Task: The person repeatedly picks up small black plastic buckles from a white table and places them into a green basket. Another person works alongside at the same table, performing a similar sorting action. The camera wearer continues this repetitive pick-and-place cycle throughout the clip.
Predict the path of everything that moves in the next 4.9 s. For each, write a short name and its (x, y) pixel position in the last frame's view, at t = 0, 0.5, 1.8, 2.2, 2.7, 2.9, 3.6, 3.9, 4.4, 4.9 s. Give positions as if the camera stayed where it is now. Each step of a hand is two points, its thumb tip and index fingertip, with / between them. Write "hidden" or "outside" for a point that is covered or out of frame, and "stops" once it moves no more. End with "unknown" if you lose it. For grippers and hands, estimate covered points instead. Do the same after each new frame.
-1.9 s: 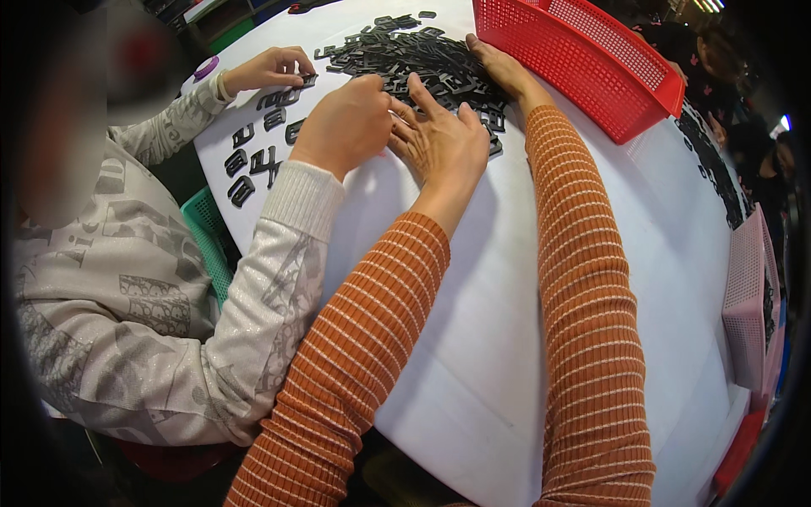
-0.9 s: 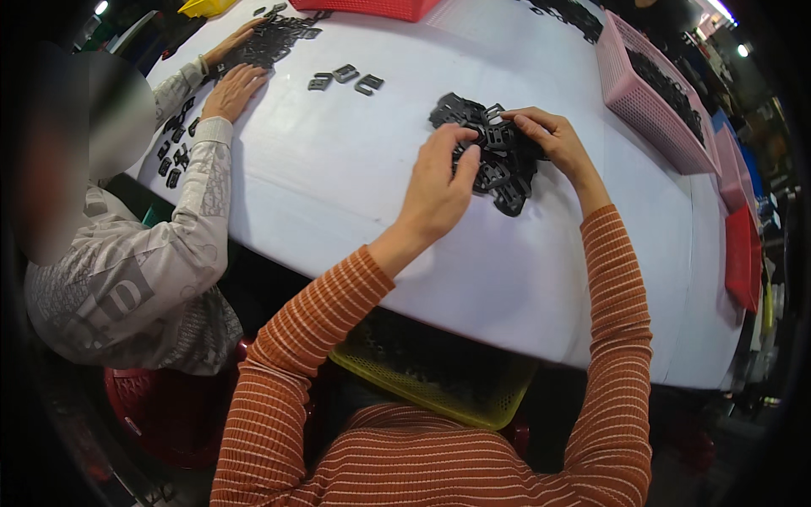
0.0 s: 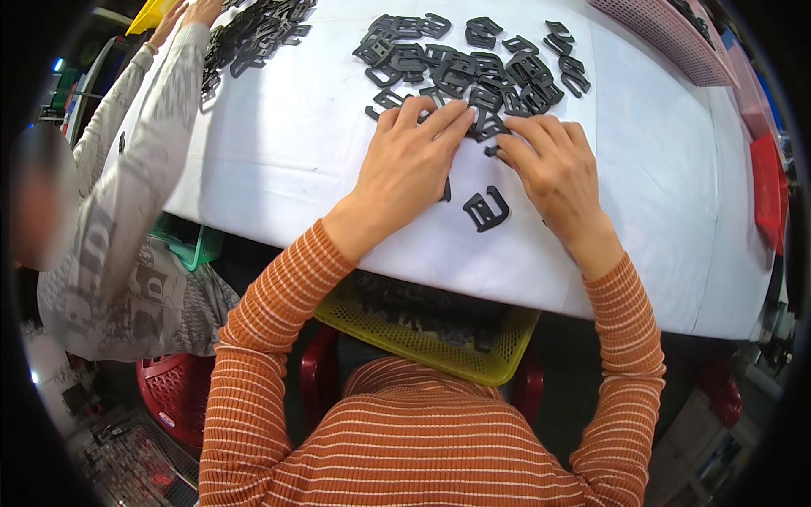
black plastic buckle: (487, 209) (487, 209) (487, 209) (487, 209) (487, 209) (432, 188) hidden hidden hidden hidden
black plastic buckle: (445, 190) (445, 190) (445, 190) (445, 190) (445, 190) (406, 231) hidden hidden hidden hidden
black plastic buckle: hidden (493, 216) (493, 216) (493, 216) (493, 216) (456, 233) hidden hidden hidden hidden
black plastic buckle: hidden (543, 216) (560, 208) (534, 234) (535, 229) hidden hidden hidden hidden hidden
black plastic buckle: (488, 123) (488, 123) (488, 123) (488, 123) (488, 123) (443, 130) hidden hidden hidden hidden
black plastic buckle: hidden (395, 105) (373, 161) (373, 161) (373, 161) hidden hidden hidden hidden hidden
black plastic buckle: hidden hidden (509, 171) (509, 171) (509, 171) (465, 178) hidden hidden hidden hidden
black plastic buckle: hidden hidden hidden hidden hidden hidden hidden hidden (565, 193) (597, 184)
left hand: (448, 148)/(463, 117) (386, 127)/(388, 101) (321, 148)/(332, 127) (321, 147)/(333, 127) (378, 162)/(375, 114) (452, 189)/(460, 124) (404, 200)/(421, 181) (436, 153)/(453, 120) (526, 205)/(551, 147) (557, 157)/(566, 162)
right hand: (508, 155)/(507, 140) (474, 128)/(476, 112) (576, 216)/(575, 191) (549, 237)/(555, 204) (514, 215)/(538, 168) (476, 207)/(489, 155) (529, 150)/(515, 124) (518, 193)/(516, 158) (572, 188)/(568, 164) (601, 194)/(603, 179)

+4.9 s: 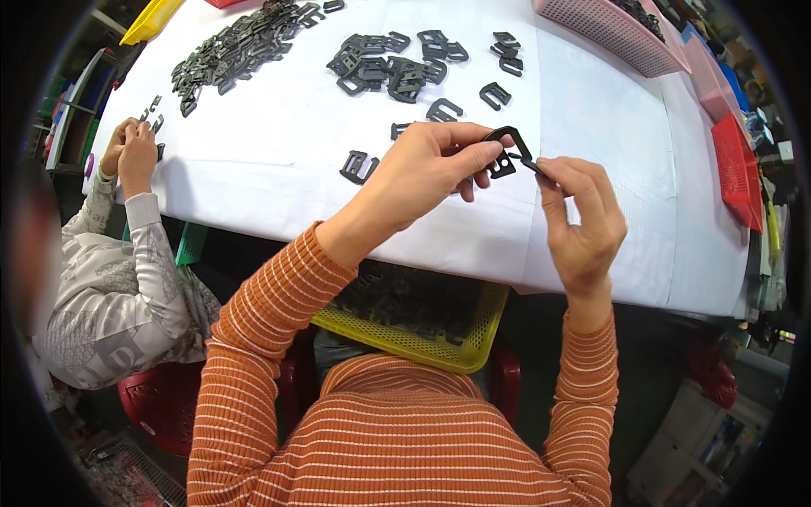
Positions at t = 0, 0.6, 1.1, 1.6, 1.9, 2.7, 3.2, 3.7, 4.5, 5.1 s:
black plastic buckle: (507, 142) (411, 225) stops
black plastic buckle: (537, 169) (518, 192) (505, 206) stops
black plastic buckle: (403, 131) (403, 131) (407, 121) (380, 135) stops
black plastic buckle: hidden hidden hidden hidden hidden hidden hidden (364, 84) (349, 129) (349, 129)
left hand: (494, 147)/(507, 152) (380, 205)/(402, 185) (394, 139)/(402, 119) (402, 86)/(409, 74) (446, 76)/(452, 64) (402, 90)/(404, 64) (388, 66)/(393, 52) (343, 85)/(355, 76) (298, 149)/(305, 131) (296, 157)/(303, 137)
right hand: (543, 178)/(540, 163) (462, 195)/(457, 173) (446, 118)/(443, 103) (493, 76)/(494, 65) (465, 64)/(469, 51) (463, 115)/(461, 103) (448, 99)/(450, 76) (452, 107)/(453, 95) (449, 156)/(440, 138) (486, 123)/(479, 95)

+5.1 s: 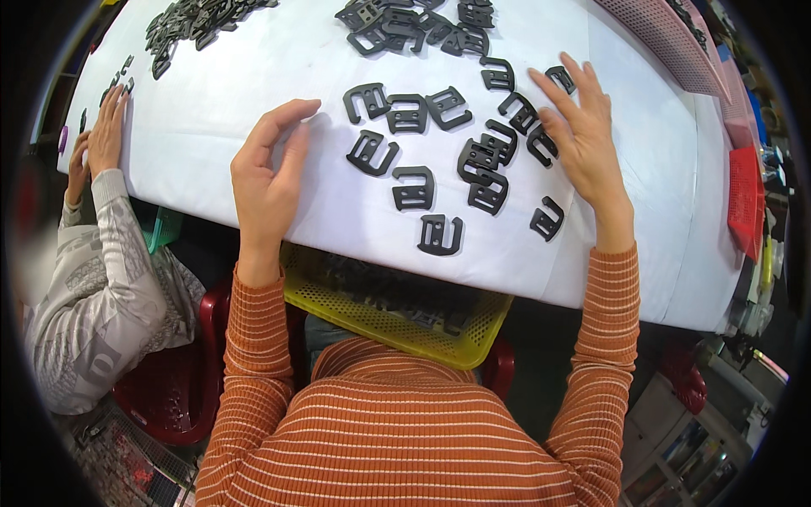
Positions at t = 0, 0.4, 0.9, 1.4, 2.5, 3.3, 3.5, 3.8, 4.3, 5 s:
black plastic buckle: hidden hidden hidden hidden (475, 193) (495, 179) stops
black plastic buckle: hidden hidden hidden hidden hidden (406, 70) (405, 97) (365, 171) (379, 165) (379, 165)
black plastic buckle: hidden hidden hidden hidden hidden (440, 98) (457, 100) (448, 128) (432, 176) (432, 176)
left hand: (300, 130)/(310, 106) (346, 117)/(352, 75) (412, 205)/(412, 154) outside (417, 130)/(426, 114) (400, 69)/(414, 69) (395, 84)/(414, 82) (365, 155)/(369, 143) (378, 116)/(393, 99) (399, 94)/(411, 75)
right hand: (533, 115)/(525, 82) (500, 104)/(491, 66) (418, 199)/(415, 168) (454, 213)/(447, 200) (473, 205)/(487, 173) (460, 98)/(450, 88) (464, 96)/(450, 90) (432, 163)/(426, 142) (534, 168)/(537, 148) (494, 149)/(501, 124)

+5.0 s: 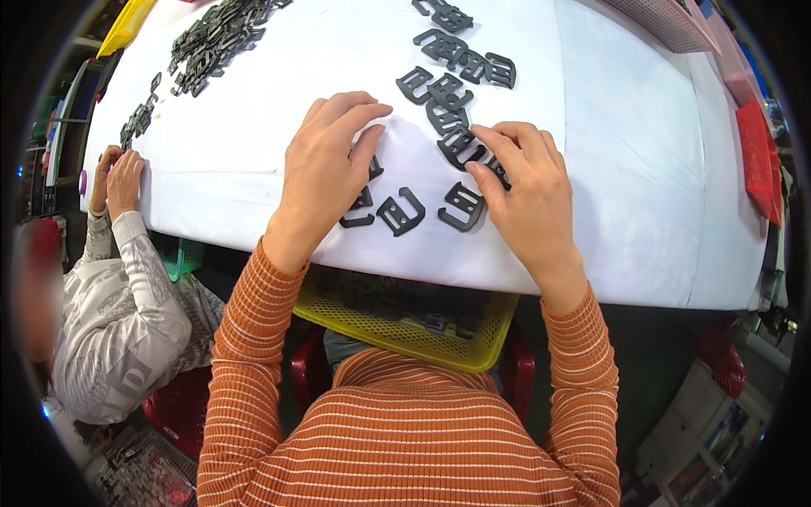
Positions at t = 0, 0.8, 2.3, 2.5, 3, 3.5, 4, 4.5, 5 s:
black plastic buckle: hidden (457, 110) (437, 147) (437, 147) (437, 147) (437, 147) hidden hidden hidden
black plastic buckle: hidden hidden (450, 53) (450, 53) (486, 33) hidden hidden hidden hidden
left hand: (377, 130)/(385, 110) (409, 80)/(411, 64) (405, 58)/(424, 59) (392, 46)/(410, 42) (397, 20)/(425, 18) (436, 44)/(445, 19) (405, 198)/(401, 158) (243, 108)/(239, 86) (263, 23)/(268, 24)
right hand: (475, 168)/(478, 144) (460, 138)/(464, 118) (476, 33)/(475, 20) (522, 41)/(521, 39) (500, 29)/(498, 24) (464, 56)/(455, 28) (431, 193)/(415, 162) (412, 240)/(404, 214) (404, 272)/(412, 235)

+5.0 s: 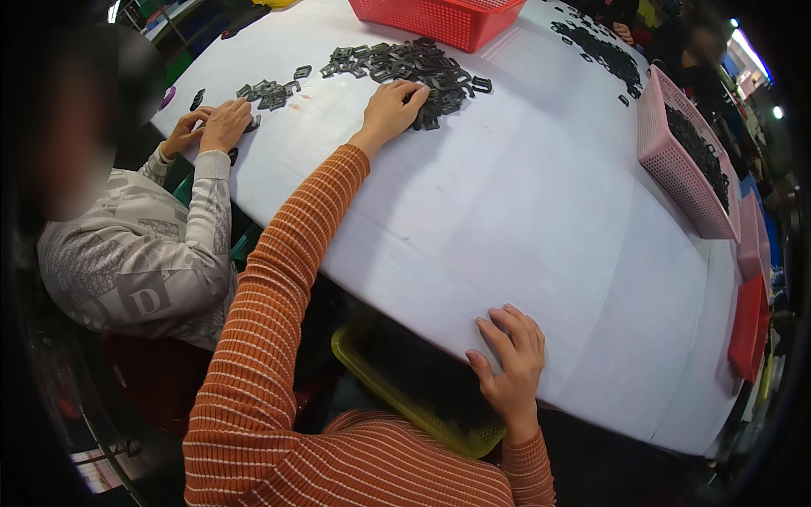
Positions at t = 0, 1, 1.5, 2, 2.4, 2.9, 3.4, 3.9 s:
black plastic buckle: hidden (519, 283) (521, 287) (521, 287) (529, 292) (522, 308) stops
black plastic buckle: hidden hidden (556, 324) (552, 307) (562, 332) stops
left hand: (424, 91)/(422, 91) (483, 275)/(483, 270) (495, 261)/(511, 244) (498, 271)/(512, 263) (517, 303)/(537, 288) (522, 270)/(541, 253) (526, 278)/(544, 265) (526, 237)/(541, 229)
right hand: (467, 349)/(484, 324) (536, 277)/(532, 255) (557, 334)/(552, 308) (551, 326)/(558, 312) (574, 288)/(576, 273) (546, 286)/(552, 267) (576, 240)/(587, 226) (562, 229)/(574, 214)

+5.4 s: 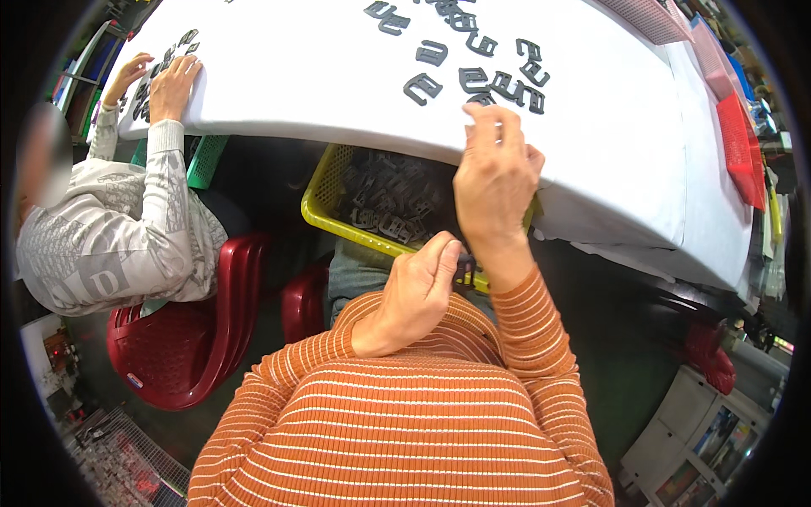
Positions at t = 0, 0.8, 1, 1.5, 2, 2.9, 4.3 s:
black plastic buckle: (464, 269) (442, 198) (435, 180) (397, 74) (395, 67) stops
left hand: (453, 243)/(453, 262) (421, 179)/(434, 205) (419, 171)/(434, 200) (388, 75)/(381, 84) (423, 104)/(419, 53) (386, 29)/(382, 7) outside
right hand: (475, 137)/(470, 111) (433, 188)/(423, 174) (438, 194)/(426, 168) (498, 126)/(502, 102) (491, 63)/(487, 43) (453, 31)/(459, 12) (467, 10)/outside

